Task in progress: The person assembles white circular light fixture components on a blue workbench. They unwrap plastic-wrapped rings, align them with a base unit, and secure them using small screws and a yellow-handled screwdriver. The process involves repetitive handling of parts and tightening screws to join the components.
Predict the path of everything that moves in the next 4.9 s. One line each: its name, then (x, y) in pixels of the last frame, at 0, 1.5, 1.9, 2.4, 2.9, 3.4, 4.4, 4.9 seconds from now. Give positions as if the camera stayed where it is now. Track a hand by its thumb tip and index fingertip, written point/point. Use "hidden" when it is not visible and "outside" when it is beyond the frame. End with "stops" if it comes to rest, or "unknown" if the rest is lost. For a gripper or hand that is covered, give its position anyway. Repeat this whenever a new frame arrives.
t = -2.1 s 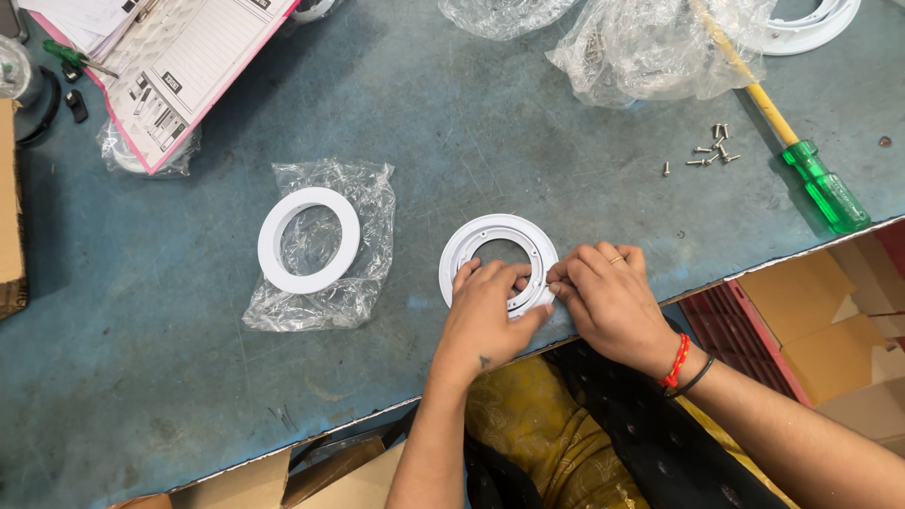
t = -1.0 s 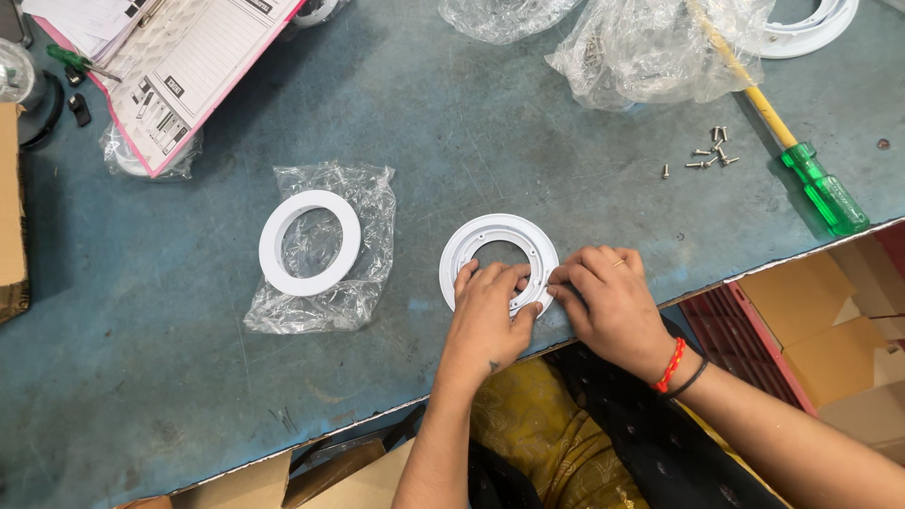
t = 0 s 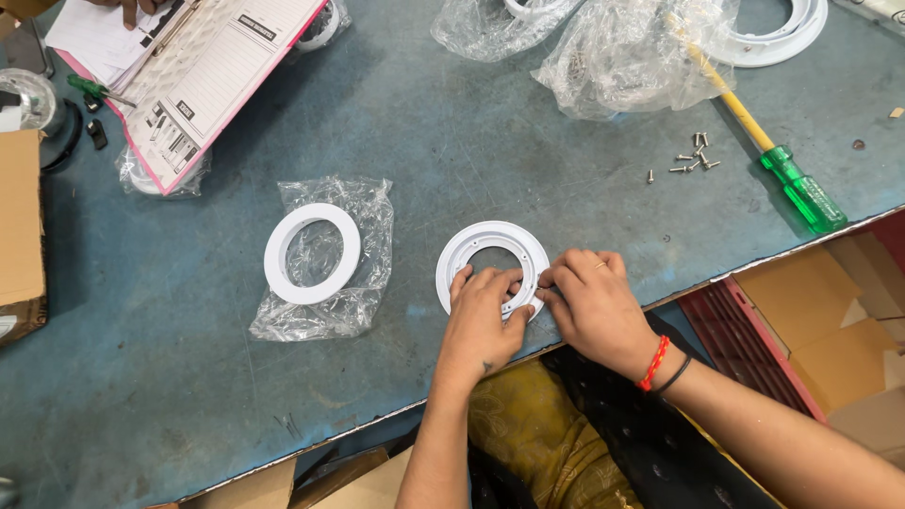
left hand: (531, 307)/(525, 277) (512, 291)/(515, 264) (514, 292)/(511, 259) (518, 291)/(522, 276) (516, 290)/(521, 280) (525, 305)/(519, 279) stops
right hand: (543, 297)/(547, 283) (543, 294)/(541, 282) (541, 294)/(538, 280) (541, 291)/(540, 280) (539, 290)/(538, 281) (542, 292)/(540, 283) (543, 297)/(533, 277) (548, 298)/(528, 281)

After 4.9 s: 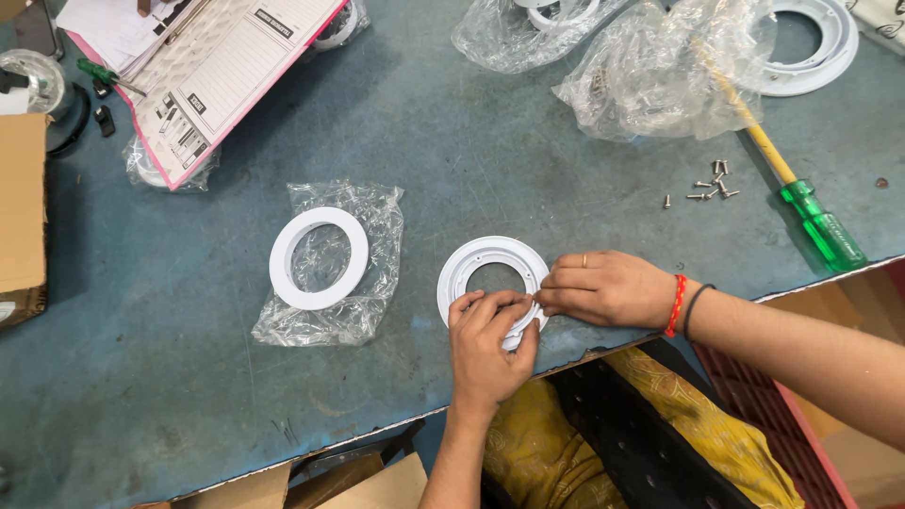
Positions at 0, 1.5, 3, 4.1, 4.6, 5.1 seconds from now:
yellow and green screwdriver: (781, 168) (732, 366) (719, 368) (724, 367) (730, 369) (735, 361)
left hand: (533, 321)/(530, 302) (516, 319)/(507, 294) (518, 321)/(509, 296) (526, 320)/(517, 295) (528, 322)/(519, 297) (530, 324)/(523, 301)
right hand: (559, 315)/(540, 297) (812, 407)/(785, 387) (792, 410)/(772, 382) (808, 399)/(785, 405) (810, 401)/(789, 407) (817, 390)/(799, 397)

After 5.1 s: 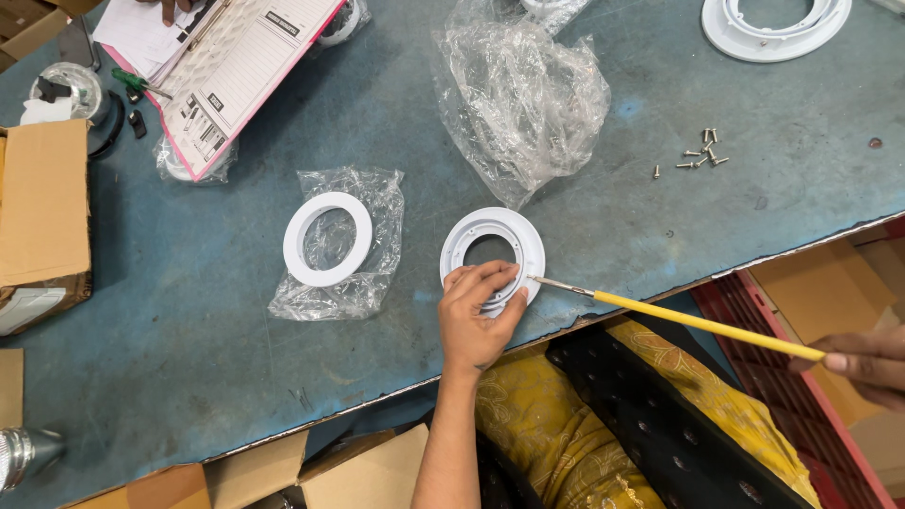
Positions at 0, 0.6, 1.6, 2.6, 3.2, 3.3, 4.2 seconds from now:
yellow and green screwdriver: (747, 336) (734, 339) (734, 350) (730, 329) (723, 325) (720, 310) (702, 343)
right hand: (830, 362)/(813, 370) (803, 351)/(794, 371) (780, 356)/(780, 375) (753, 343)/(739, 339) (741, 328)/(734, 339) (744, 328)/(734, 320) (718, 350)/(705, 342)

